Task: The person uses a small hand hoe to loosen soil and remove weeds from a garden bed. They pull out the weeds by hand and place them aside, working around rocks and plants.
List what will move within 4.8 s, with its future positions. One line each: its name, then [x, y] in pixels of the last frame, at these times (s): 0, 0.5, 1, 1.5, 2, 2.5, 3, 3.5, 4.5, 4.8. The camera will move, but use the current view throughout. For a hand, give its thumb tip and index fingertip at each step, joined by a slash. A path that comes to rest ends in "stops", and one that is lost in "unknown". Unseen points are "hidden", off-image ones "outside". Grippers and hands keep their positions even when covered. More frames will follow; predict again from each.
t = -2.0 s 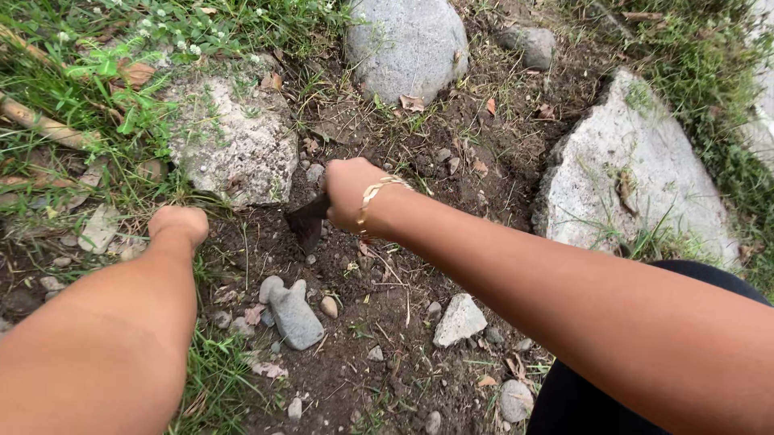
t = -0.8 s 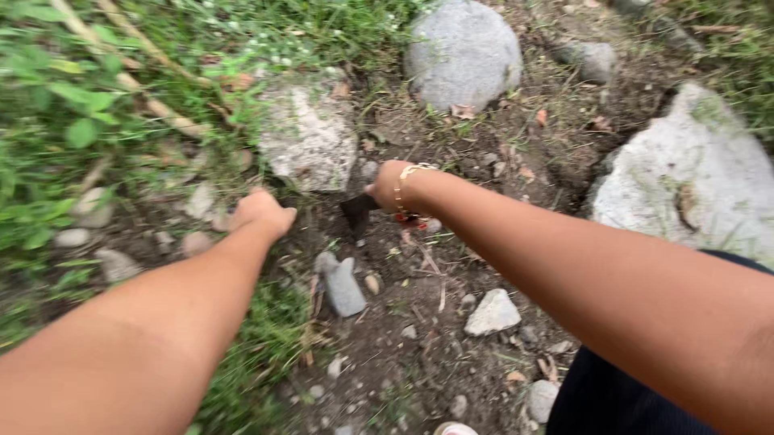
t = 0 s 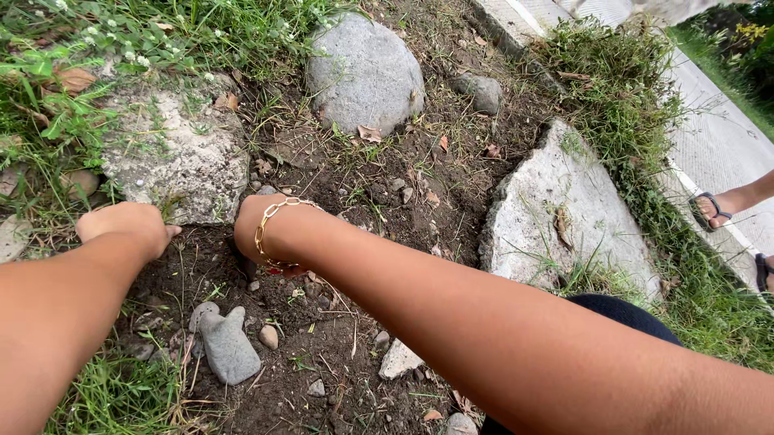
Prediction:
small dark hand hoe: [246, 261] [245, 261] [247, 258] [250, 256] [237, 247] [244, 244] [241, 242] [250, 245] [238, 251] [236, 248]
left hand: [169, 232]/[146, 231] [146, 241]/[133, 249] [227, 315]/[212, 314] unknown
right hand: [284, 259]/[281, 252] [287, 258]/[283, 253] [267, 273]/[263, 259] [266, 242]/[270, 241] [262, 236]/[270, 238] [273, 230]/[264, 221] [264, 226]/[253, 215] [272, 231]/[259, 225] [259, 242]/[258, 242] [253, 241]/[262, 235]

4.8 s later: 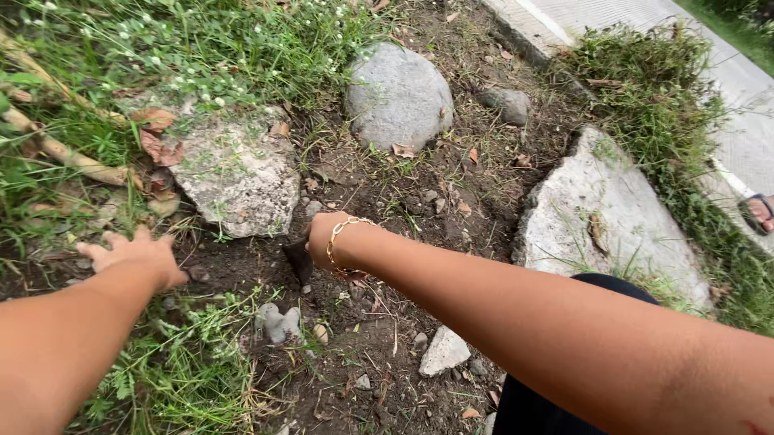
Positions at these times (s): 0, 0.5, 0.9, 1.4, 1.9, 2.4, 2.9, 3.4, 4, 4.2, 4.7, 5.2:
small dark hand hoe: [299, 257] [299, 255] [300, 253] [300, 253] [304, 257] [306, 264] [297, 263] [305, 258] [305, 252] [309, 243] [300, 243] [303, 246]
long pale wooden stick: [58, 150] [58, 150] [58, 150] [58, 150] [58, 150] [58, 150] [58, 150] [58, 150] [79, 159] [84, 161] [93, 164] [90, 169]
left hand: [189, 277]/[169, 245] [168, 259]/[121, 234] [144, 270]/[141, 262] [196, 257]/[141, 260] [161, 247]/[147, 260] [230, 308]/[233, 333] [157, 270]/[137, 277] [158, 195]/[127, 157] [168, 188]/[142, 166] [161, 193]/[139, 174] [123, 232]/[105, 222] [109, 198]/[97, 197]
right hand: [313, 251]/[318, 247] [328, 257]/[316, 250] [319, 248]/[320, 247] [317, 247]/[311, 238] [334, 263]/[320, 249] [321, 252]/[312, 242] [317, 248]/[310, 240] [320, 248]/[316, 246] [319, 240]/[313, 235] [319, 232]/[312, 230] stops

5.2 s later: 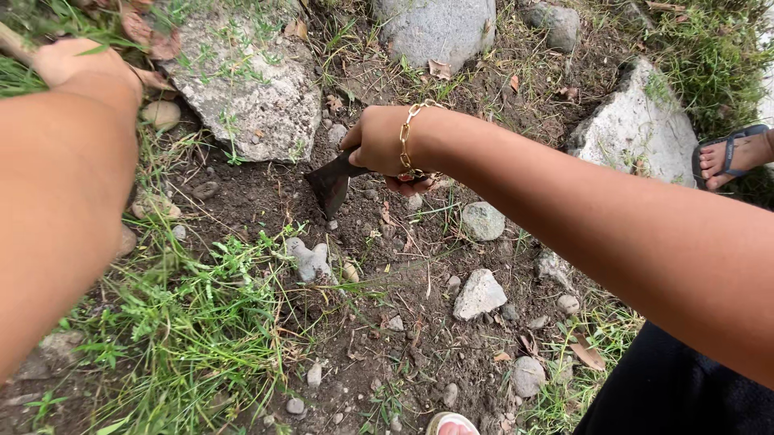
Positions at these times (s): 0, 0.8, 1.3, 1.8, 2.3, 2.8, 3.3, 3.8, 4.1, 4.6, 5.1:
small dark hand hoe: [333, 180] [348, 216] [368, 218] [356, 213] [314, 293] [279, 416] [283, 272] [176, 227] [183, 260] [194, 252] [177, 266]
long pale wooden stick: [17, 46] outside outside outside outside outside hidden outside stops
left hand: [75, 106]/[60, 104] [292, 354]/[278, 376] [257, 304]/[223, 327] [198, 331]/[183, 355] outside outside unknown
right hand: [357, 158]/[342, 155] [377, 229]/[362, 205] [418, 230]/[375, 194] [391, 211]/[383, 198] [380, 236]/[333, 221] [326, 337]/[277, 301] [339, 242]/[294, 182] [217, 167]/[188, 156] [184, 229]/[176, 205] [198, 222]/[190, 198] [195, 239]/[192, 208]

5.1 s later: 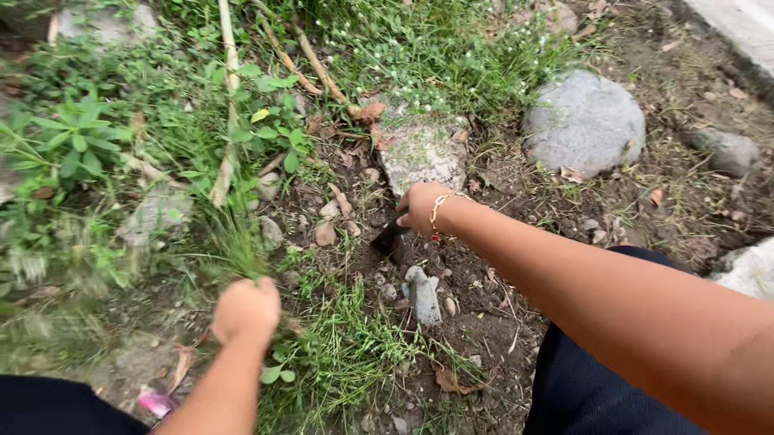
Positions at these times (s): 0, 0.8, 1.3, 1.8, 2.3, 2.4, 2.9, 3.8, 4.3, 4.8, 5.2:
small dark hand hoe: [389, 237] [394, 245] [438, 235] [432, 229] [428, 235] [428, 233] [421, 244] [418, 244] [426, 240] [425, 248] [420, 249]
bunch of pulled grass and weeds: [339, 353] [339, 353] [335, 368] [388, 351] [388, 351] [388, 351] [388, 351] [388, 351] [388, 351] [388, 351] [298, 347]
left hand: [261, 282]/[252, 295] [376, 326]/[376, 265] [320, 347]/[298, 329] [358, 257]/[344, 216] [361, 258]/[350, 237] [364, 253]/[344, 238] [362, 253]/[351, 261] [412, 338]/[417, 317] [400, 351]/[398, 345] [419, 393]/[413, 307] [332, 340]/[332, 345]
right hand: [402, 227]/[402, 215] [412, 235]/[404, 226] [460, 216]/[445, 206] [460, 224]/[447, 217] [446, 221]/[440, 215] [446, 222]/[441, 216] [440, 226]/[442, 226] [444, 222]/[432, 214] [455, 227]/[443, 213] [446, 232]/[446, 228] [443, 230]/[441, 230]

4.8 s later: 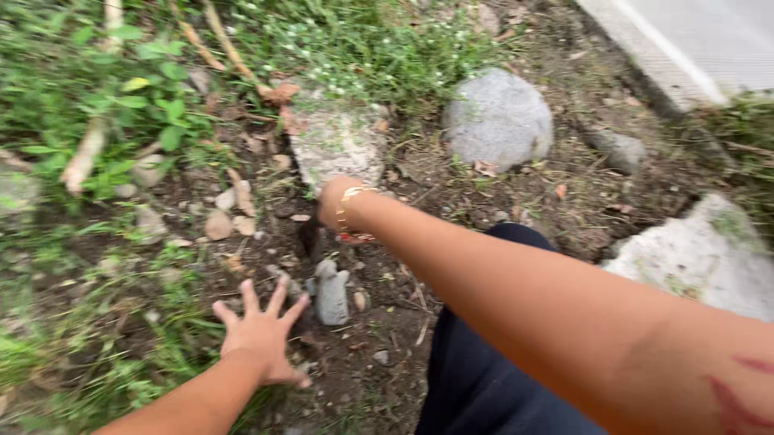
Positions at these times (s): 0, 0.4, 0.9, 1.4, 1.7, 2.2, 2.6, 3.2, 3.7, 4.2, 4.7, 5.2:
small dark hand hoe: [314, 237] [305, 238] [313, 232] [310, 233] [309, 223] [313, 230] [311, 231] [272, 207] [254, 220] [277, 233] [317, 148] [368, 106]
bunch of pulled grass and weeds: [169, 362] [154, 352] [170, 335] [142, 384] [122, 367] outside outside outside hidden hidden hidden hidden
left hand: [295, 386]/[297, 298] [212, 340]/[214, 345] [202, 338]/[149, 316] [174, 387]/[130, 348] [118, 368]/[109, 322] outside outside outside outside [183, 143]/[186, 158] [260, 101]/[249, 117] [254, 133]/[252, 145]
right hand: [334, 220]/[337, 216] [328, 218]/[329, 218] [342, 222]/[342, 214] [330, 214]/[332, 211] [336, 208]/[323, 198] [331, 208]/[323, 204] [328, 206]/[342, 210] [284, 174]/[289, 183] [260, 201]/[262, 194] [293, 211]/[309, 202] [329, 100]/[341, 113] [384, 66]/[384, 73]

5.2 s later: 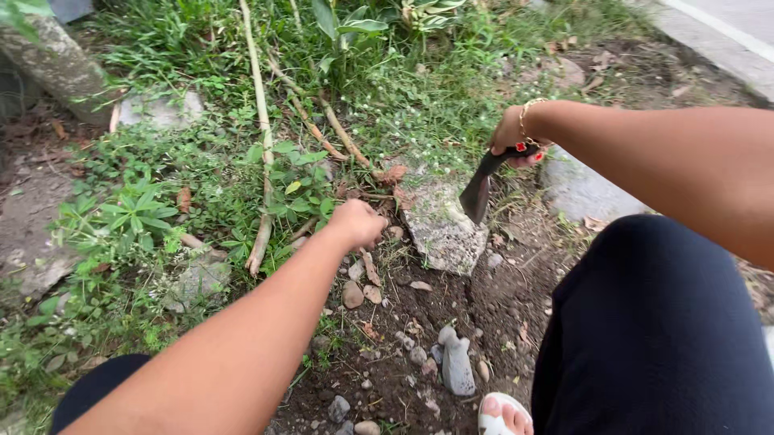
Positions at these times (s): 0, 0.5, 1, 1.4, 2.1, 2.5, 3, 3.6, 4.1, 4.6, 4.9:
small dark hand hoe: [480, 188] [482, 191] [477, 196] [483, 182] [491, 178] [490, 178] [490, 174] [492, 170] [485, 176] [486, 174] hidden
left hand: [383, 223]/[379, 232] [409, 219]/[401, 228] [420, 208]/[416, 213] [459, 205]/[447, 192] [452, 244]/[447, 238] [455, 241]/[449, 218] [452, 242]/[445, 221] [446, 241]/[445, 217] [447, 238]/[446, 216] [445, 243]/[443, 222] [449, 238]/[446, 223]
right hand: [496, 153]/[494, 158] [487, 166]/[501, 168] [477, 171]/[482, 168] [494, 164]/[503, 162] [506, 165]/[511, 167] [500, 162]/[505, 163] [502, 156]/[485, 155] [509, 153]/[487, 153] [490, 169]/[481, 170] [478, 170]/[489, 173] [475, 184]/[484, 181]

